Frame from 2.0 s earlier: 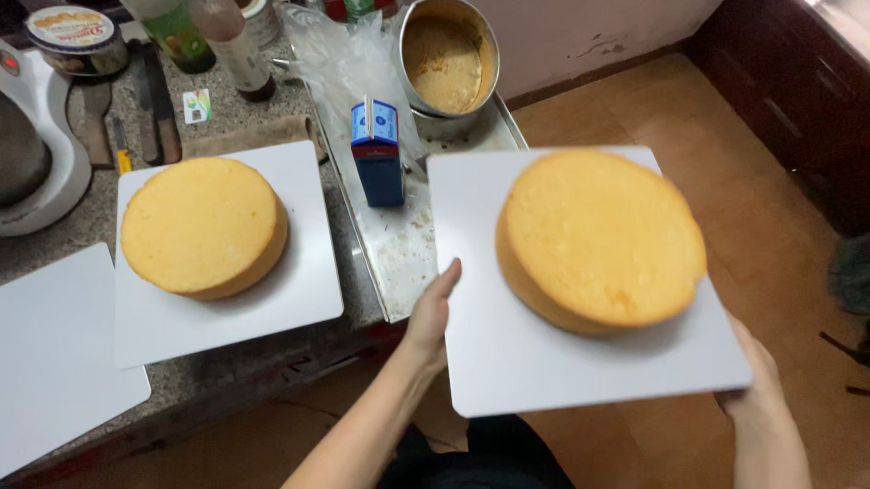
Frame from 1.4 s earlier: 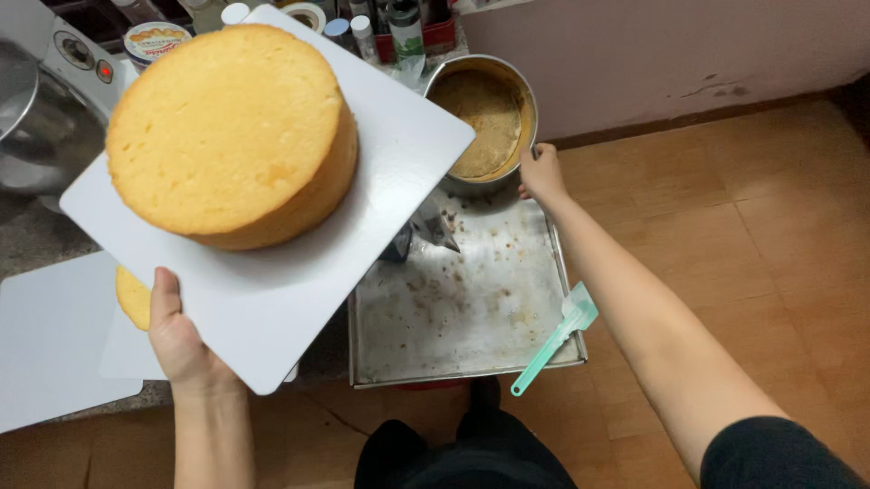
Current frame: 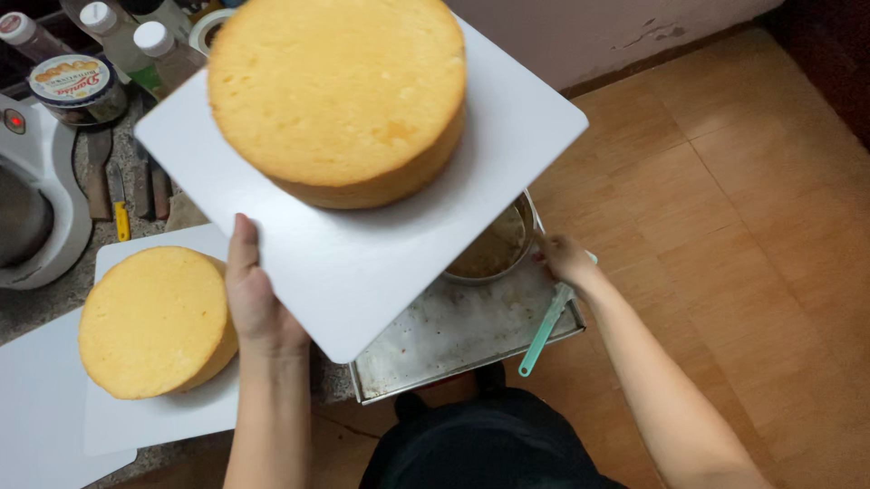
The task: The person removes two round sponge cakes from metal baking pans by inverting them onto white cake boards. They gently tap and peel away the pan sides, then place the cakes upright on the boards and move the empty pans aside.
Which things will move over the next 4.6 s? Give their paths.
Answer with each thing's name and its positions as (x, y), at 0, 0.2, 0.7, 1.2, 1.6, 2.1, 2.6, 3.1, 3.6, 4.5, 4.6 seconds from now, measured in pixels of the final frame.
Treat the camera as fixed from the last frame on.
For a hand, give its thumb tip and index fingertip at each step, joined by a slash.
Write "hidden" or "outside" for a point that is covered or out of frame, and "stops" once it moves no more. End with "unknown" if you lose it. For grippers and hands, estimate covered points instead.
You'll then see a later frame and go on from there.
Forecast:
round sponge cake: (340, 98) (457, 115) (523, 130) (448, 78) (429, 70) (435, 71) (421, 82) stops
white square cake board: (356, 156) (452, 177) (519, 164) (448, 107) (428, 98) (431, 95) (420, 104) stops
white square cake board: (48, 407) (48, 407) (48, 407) (48, 407) (48, 407) (48, 407) (48, 407) (48, 407) (48, 407) (30, 386) (35, 387)
round metal cake pan: (478, 234) (469, 224) (430, 183) (430, 183) (430, 183) (464, 192) (466, 220) (468, 235) stops
left hand: (239, 226)/(275, 197) (340, 206)/(375, 191) (416, 204)/(401, 199) (456, 276)/(430, 249) (455, 288)/(427, 266) (451, 268)/(448, 286) (445, 287)/(446, 298) (424, 297)/(446, 306) outside outside outside
right hand: (535, 232)/(532, 246) (649, 163)/(608, 176) (615, 154)/(593, 141) (525, 95)/(512, 88) (502, 85)/(494, 87) (525, 112)/(521, 109) (547, 150)/(553, 136) (438, 293)/(429, 284) outside (74, 400)/(127, 360) (70, 392)/(126, 362)

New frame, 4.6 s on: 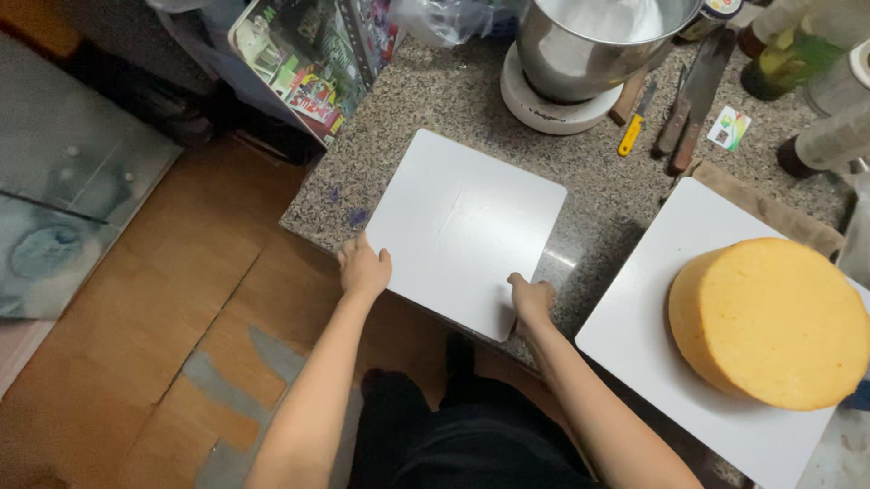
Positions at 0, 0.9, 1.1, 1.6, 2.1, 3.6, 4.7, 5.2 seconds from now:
white square cake board: (465, 234) (407, 275) (401, 269) (402, 270) (406, 260) (589, 296) outside outside
blue whipping cream carton: (858, 395) (858, 395) (858, 395) (858, 395) (858, 395) (858, 395) outside outside
left hand: (385, 249)/(360, 233) (335, 213)/(335, 187) (268, 211)/(264, 186) (328, 224)/(317, 169) (317, 285)/(341, 256) (439, 371)/(471, 359) outside outside
right hand: (510, 277)/(545, 283) (443, 319)/(465, 297) (451, 340)/(470, 323) (446, 350)/(473, 317) (454, 356)/(482, 323) outside outside outside

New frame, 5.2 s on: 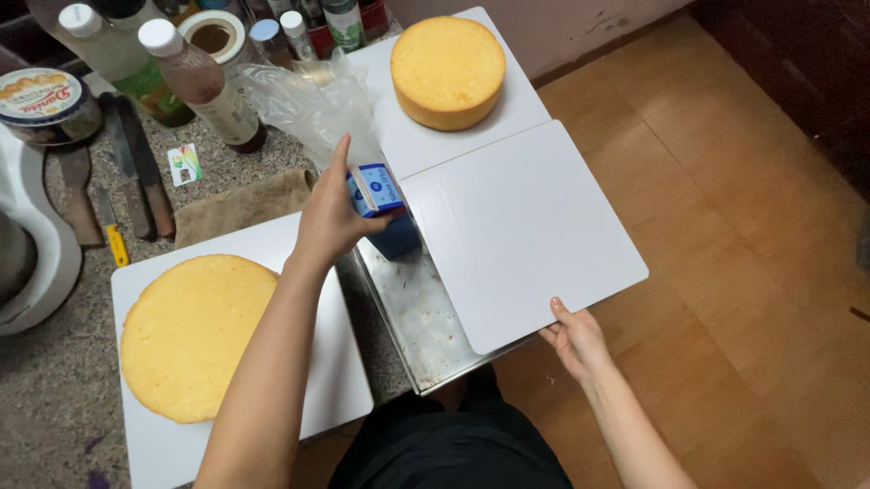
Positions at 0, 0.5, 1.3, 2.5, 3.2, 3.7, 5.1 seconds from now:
round sponge cake: (194, 337) (194, 337) (194, 337) (193, 350) (225, 339) (167, 346) (167, 346)
white square cake board: (231, 350) (231, 350) (231, 350) (215, 365) (243, 347) (224, 343) (224, 343)
white square cake board: (523, 234) (520, 223) (516, 217) stops
blue whipping cream carton: (382, 211) (369, 210) (360, 199) stops
long serrated knife: (126, 170) (126, 170) (126, 170) (126, 170) (126, 170) (126, 170) (146, 253)
left hand: (388, 222)/(343, 131) (379, 221)/(323, 144) (341, 434)/(369, 377) (153, 405)/(157, 401) (130, 386)/(152, 392) (70, 329)/(94, 327) outside
right hand: (555, 298)/(545, 292) (580, 292)/(590, 292) outside (330, 407)/(332, 393) (338, 293)/(344, 302) (300, 287)/(315, 278) outside

